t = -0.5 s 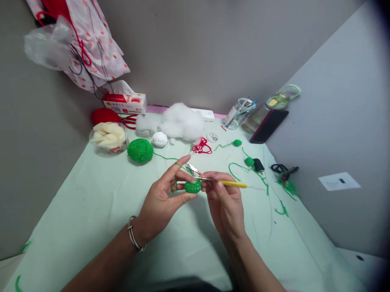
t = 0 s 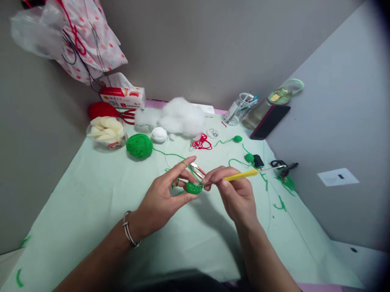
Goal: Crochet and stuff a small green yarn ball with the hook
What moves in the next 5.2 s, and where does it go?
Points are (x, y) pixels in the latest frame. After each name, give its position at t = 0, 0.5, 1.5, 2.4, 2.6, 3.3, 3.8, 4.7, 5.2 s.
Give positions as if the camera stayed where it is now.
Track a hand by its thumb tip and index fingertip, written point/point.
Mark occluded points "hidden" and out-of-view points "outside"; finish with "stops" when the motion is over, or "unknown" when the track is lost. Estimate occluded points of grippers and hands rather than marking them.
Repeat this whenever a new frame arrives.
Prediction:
small green crocheted ball: (194, 188) (192, 187) (194, 188) (203, 193) (202, 194) (196, 197) (200, 198) (194, 194) (199, 195)
yellow-handled crochet hook: (239, 176) (241, 207) (241, 210) (243, 190) (242, 193) (256, 188) (245, 198) (242, 208) (254, 206)
left hand: (197, 193)/(197, 157) (194, 189)/(195, 158) (195, 190)/(194, 160) (203, 199)/(195, 160) (204, 200)/(194, 158) (196, 198)/(206, 173) (206, 206)/(205, 170) (202, 201)/(200, 170) (204, 197)/(204, 170)
right hand: (220, 180)/(211, 182) (209, 193)/(196, 193) (211, 193)/(207, 185) (219, 186)/(213, 182) (214, 187)/(208, 184) (240, 186)/(229, 186) (219, 191)/(213, 190) (211, 199)/(202, 198) (225, 199)/(219, 194)

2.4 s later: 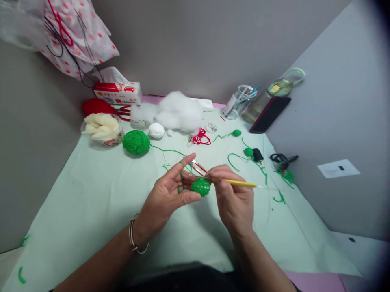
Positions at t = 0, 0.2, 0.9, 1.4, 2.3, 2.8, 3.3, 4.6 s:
small green crocheted ball: (200, 187) (199, 189) (193, 192) (197, 193) (191, 189) (197, 190) (200, 199) (195, 194)
yellow-handled crochet hook: (240, 183) (239, 187) (254, 181) (243, 192) (240, 202) (251, 200) (237, 185) (241, 183)
left hand: (200, 194)/(192, 155) (202, 195)/(191, 153) (193, 193)/(203, 167) (204, 201)/(202, 164) (199, 196)/(198, 165) (201, 192)/(201, 165) (201, 201)/(210, 173) (203, 201)/(207, 170)
right hand: (216, 180)/(210, 176) (212, 182)/(205, 179) (237, 179)/(227, 180) (216, 186)/(209, 184) (209, 194)/(198, 193) (223, 193)/(216, 188) (228, 186)/(217, 186) (223, 184)/(214, 187)

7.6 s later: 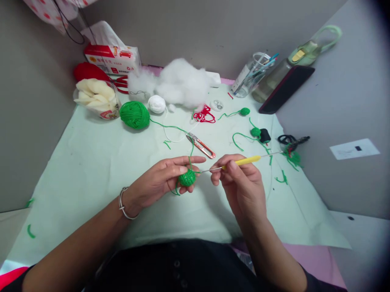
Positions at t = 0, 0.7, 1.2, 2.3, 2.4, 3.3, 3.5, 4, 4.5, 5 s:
small green crocheted ball: (187, 178) (195, 179) (191, 170) (189, 175) (189, 175) (193, 195) (194, 200) (207, 205) (233, 168) (237, 165)
yellow-handled crochet hook: (244, 161) (224, 171) (221, 157) (213, 152) (214, 155) (217, 176) (221, 174) (257, 191) (256, 161) (267, 157)
left hand: (191, 168)/(206, 160) (200, 182)/(199, 148) (195, 179)/(202, 159) (197, 177)/(203, 162) (198, 177)/(201, 164) (199, 208)/(204, 168) (205, 197)/(208, 171) (216, 198)/(220, 161) (181, 177)/(193, 167) (86, 115)/(104, 111)
right hand: (228, 160)/(222, 164) (202, 174)/(198, 169) (206, 148)/(192, 152) (196, 152)/(191, 162) (194, 152)/(190, 163) (189, 185)/(185, 192) (192, 175)/(187, 184) (220, 181)/(194, 173) (242, 144)/(220, 151) (243, 150)/(225, 156)

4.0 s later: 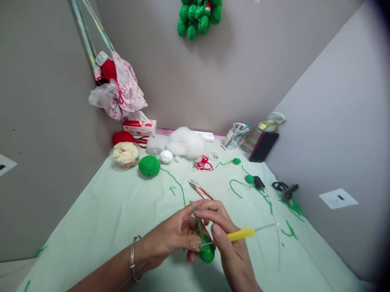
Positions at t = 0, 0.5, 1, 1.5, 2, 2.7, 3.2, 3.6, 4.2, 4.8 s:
small green crocheted ball: (207, 253) (227, 217) (226, 213) (228, 212) (199, 212) (190, 202) (190, 203) stops
yellow-handled crochet hook: (239, 235) (242, 210) (245, 207) (252, 210) (210, 227) (188, 222) (186, 224) (187, 224) (185, 223) (183, 224)
left hand: (212, 244)/(216, 209) (185, 223)/(194, 215) (121, 170)/(133, 166) (154, 160)/(177, 174) (205, 190)/(210, 187) (195, 193)/(198, 191) (193, 194)/(197, 193) (195, 194)/(198, 193) (192, 194)/(195, 193) (190, 195)/(194, 194)
right hand: (213, 226)/(195, 219) (230, 195)/(215, 200) (228, 201)/(217, 205) (233, 196)/(215, 199) (199, 221)/(197, 189) (256, 145)/(267, 145) (259, 156)/(265, 153) (257, 147)/(270, 140) (263, 157)/(272, 148) (260, 157)/(268, 148)

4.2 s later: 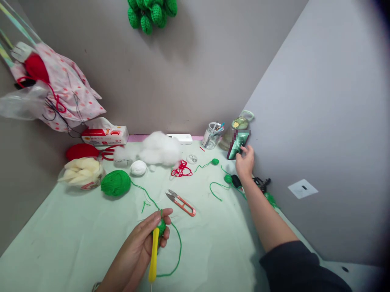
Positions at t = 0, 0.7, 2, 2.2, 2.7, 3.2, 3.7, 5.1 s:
small green crocheted ball: (160, 227) (159, 228) (143, 221) (158, 221) (163, 242) (162, 231) (162, 231) hidden
yellow-handled crochet hook: (154, 254) (153, 254) (132, 245) (149, 250) (185, 235) (196, 228) (187, 232) (176, 215)
left hand: (162, 214)/(169, 210) (161, 215)/(168, 211) (145, 205)/(154, 195) (154, 207)/(166, 197) (163, 238)/(166, 204) (165, 235)/(157, 189) (167, 238)/(160, 190) (174, 237)/(175, 206)
right hand: (238, 155)/(245, 145) (236, 155)/(242, 145) (140, 250)/(112, 234) (147, 246)/(125, 237) (167, 236)/(173, 233) (178, 226)/(171, 226) (164, 232)/(156, 231) (161, 223)/(161, 233)

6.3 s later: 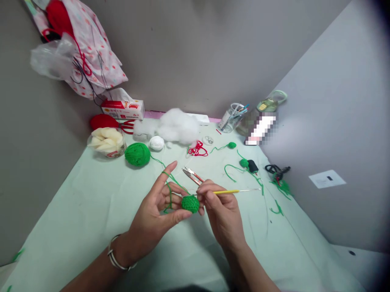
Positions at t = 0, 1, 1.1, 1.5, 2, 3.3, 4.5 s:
small green crocheted ball: (191, 204) (187, 201) (187, 202) (187, 201) (188, 206) (197, 208) (203, 207)
yellow-handled crochet hook: (224, 192) (222, 192) (223, 194) (225, 196) (230, 190) (216, 251) (236, 265)
left hand: (191, 208)/(173, 162) (185, 207)/(175, 160) (186, 206)/(176, 160) (187, 206)/(175, 160) (189, 210)/(180, 163) (193, 204)/(187, 176) (199, 211)/(203, 200)
right hand: (207, 190)/(198, 193) (213, 189)/(202, 196) (210, 190)/(202, 197) (209, 196)/(201, 195) (216, 192)/(206, 196) (201, 217)/(189, 214) (213, 223)/(203, 219)

